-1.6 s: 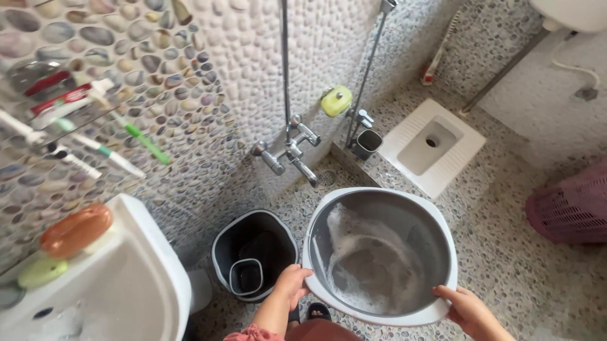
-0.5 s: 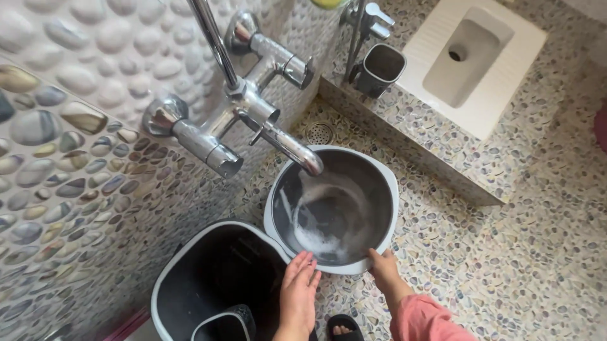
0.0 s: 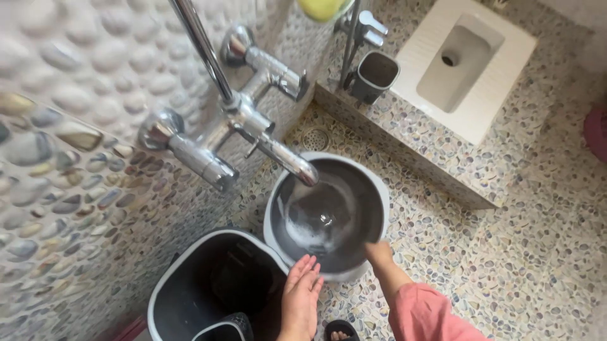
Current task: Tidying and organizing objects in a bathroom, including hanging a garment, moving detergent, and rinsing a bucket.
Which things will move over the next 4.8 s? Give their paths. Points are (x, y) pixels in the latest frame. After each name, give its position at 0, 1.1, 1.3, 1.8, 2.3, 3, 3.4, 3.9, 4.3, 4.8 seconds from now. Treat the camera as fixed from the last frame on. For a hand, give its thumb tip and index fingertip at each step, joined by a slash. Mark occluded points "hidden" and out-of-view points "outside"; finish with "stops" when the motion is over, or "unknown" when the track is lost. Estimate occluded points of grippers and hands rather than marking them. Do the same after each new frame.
grey plastic tub with pale rim: (326, 216) (330, 196) (330, 196) (330, 196) (330, 196) (337, 213) (357, 184) (339, 170) (361, 180) (401, 178)
left hand: (311, 273)/(308, 257) (286, 185)/(300, 178) (298, 174)/(317, 169) (278, 184)/(272, 174) (295, 198)/(291, 189) (298, 263)/(295, 264) (299, 222)/(295, 212) (284, 215)/(277, 207) (295, 199)/(295, 193) (305, 188)/(309, 184)
right hand: (362, 237)/(366, 239) (298, 182)/(297, 178) (297, 160)/(293, 158) (297, 196)/(291, 188) (271, 190)/(275, 175) (291, 185)/(293, 169) (401, 212)/(416, 203) (407, 181)/(411, 171) (396, 187)/(397, 181) (352, 212)/(367, 209)

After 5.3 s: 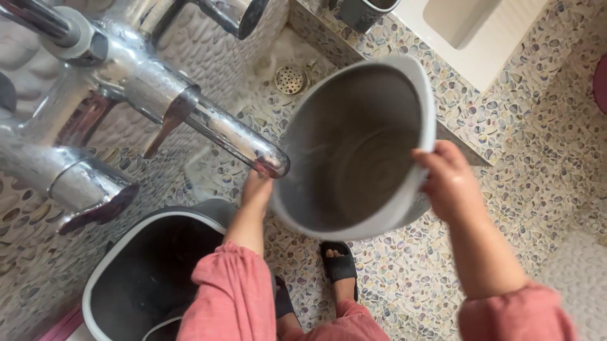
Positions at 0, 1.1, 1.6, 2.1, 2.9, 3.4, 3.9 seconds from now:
grey plastic tub with pale rim: (354, 148) (377, 196) (355, 200) (342, 195) (375, 180) (394, 239) (384, 202)
right hand: (418, 153)/(416, 150) (284, 216)/(287, 205) (407, 266)/(399, 259) (399, 259)/(388, 249) (427, 213)/(419, 208) (367, 210)/(367, 206) (387, 210)/(386, 210)

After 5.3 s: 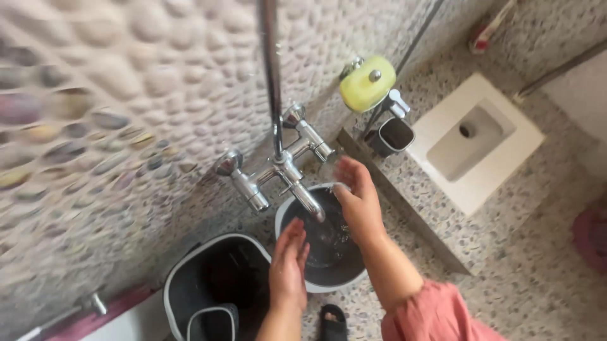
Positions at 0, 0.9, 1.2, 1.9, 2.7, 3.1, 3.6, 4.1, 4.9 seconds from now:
left hand: (296, 239)/(298, 223) outside outside outside outside outside outside outside outside
right hand: (338, 189)/(341, 162) outside outside unknown

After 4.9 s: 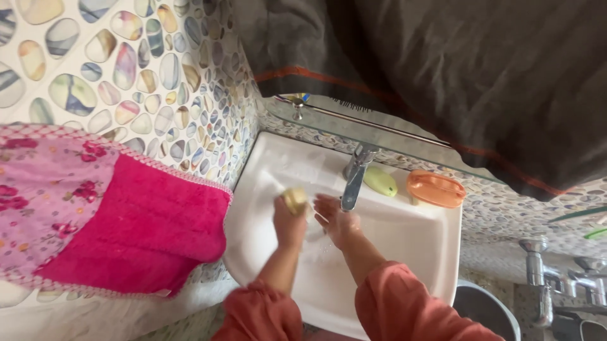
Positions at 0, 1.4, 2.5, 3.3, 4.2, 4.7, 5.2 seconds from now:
orange scrub brush: (434, 189) (434, 189) (394, 215) (335, 216) (339, 218) (334, 219) (283, 224)
cream rectangular soap bar: (430, 196) (430, 196) (430, 196) (430, 196) (430, 196) (426, 193) (367, 225)
pale yellow soap bar: (295, 199) (275, 150) stops
left hand: (306, 202)/(293, 191) (323, 226)/(329, 221) (331, 216)/(337, 214) (315, 216)/(322, 211) (324, 229)/(320, 208) (342, 230)/(325, 206) (294, 235)/(272, 214)
right hand: (330, 201)/(318, 199) (350, 208)/(345, 218) (404, 218)/(400, 204) (346, 214)/(337, 205) (351, 209)/(344, 198) (418, 192)/(444, 184) (364, 223)/(365, 216)

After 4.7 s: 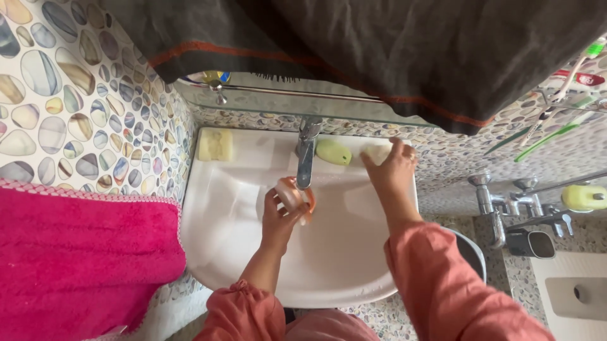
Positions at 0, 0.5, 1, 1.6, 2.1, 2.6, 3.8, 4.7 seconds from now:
orange scrub brush: (295, 199) (244, 217) (237, 231) (265, 211) (256, 228) outside hidden hidden
cream rectangular soap bar: (377, 152) (330, 197) (305, 197) (320, 148) (315, 203) outside hidden hidden
left hand: (305, 208)/(284, 189) (257, 224)/(230, 210) (249, 240)/(223, 223) (278, 225)/(247, 200) (259, 253)/(225, 214) outside unknown
right hand: (369, 154)/(391, 141) (326, 196)/(326, 189) (315, 183)/(295, 185) (330, 131)/(308, 128) (316, 184)/(275, 199) outside unknown

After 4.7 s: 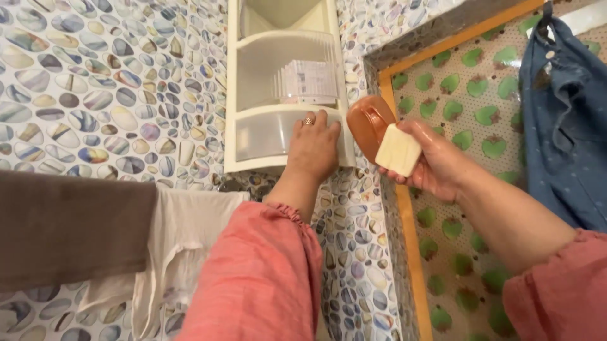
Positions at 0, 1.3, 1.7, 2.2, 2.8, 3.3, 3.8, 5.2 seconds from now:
orange scrub brush: (372, 127) (291, 92) (257, 87) (264, 90) (273, 103) (266, 102) (262, 105) hidden
cream rectangular soap bar: (398, 151) (315, 110) (284, 106) (299, 100) (310, 101) (320, 103) (333, 97) hidden
translucent curved cabinet door: (286, 72) (228, 61) (216, 61) (216, 61) (216, 61) (216, 61) (200, 56) (223, 57)
left hand: (330, 142)/(334, 132) (246, 110)/(228, 85) (262, 82)/(240, 63) (271, 89)/(248, 73) (280, 104)/(271, 92) (264, 110)/(254, 92) (212, 89)/(164, 70) (276, 123)/(249, 97)
right hand: (405, 123)/(385, 140) (317, 84)/(304, 99) (280, 80)/(271, 95) (296, 77)/(289, 89) (308, 78)/(302, 89) (320, 81)/(312, 94) (332, 74)/(327, 80) (258, 79)/(269, 80)

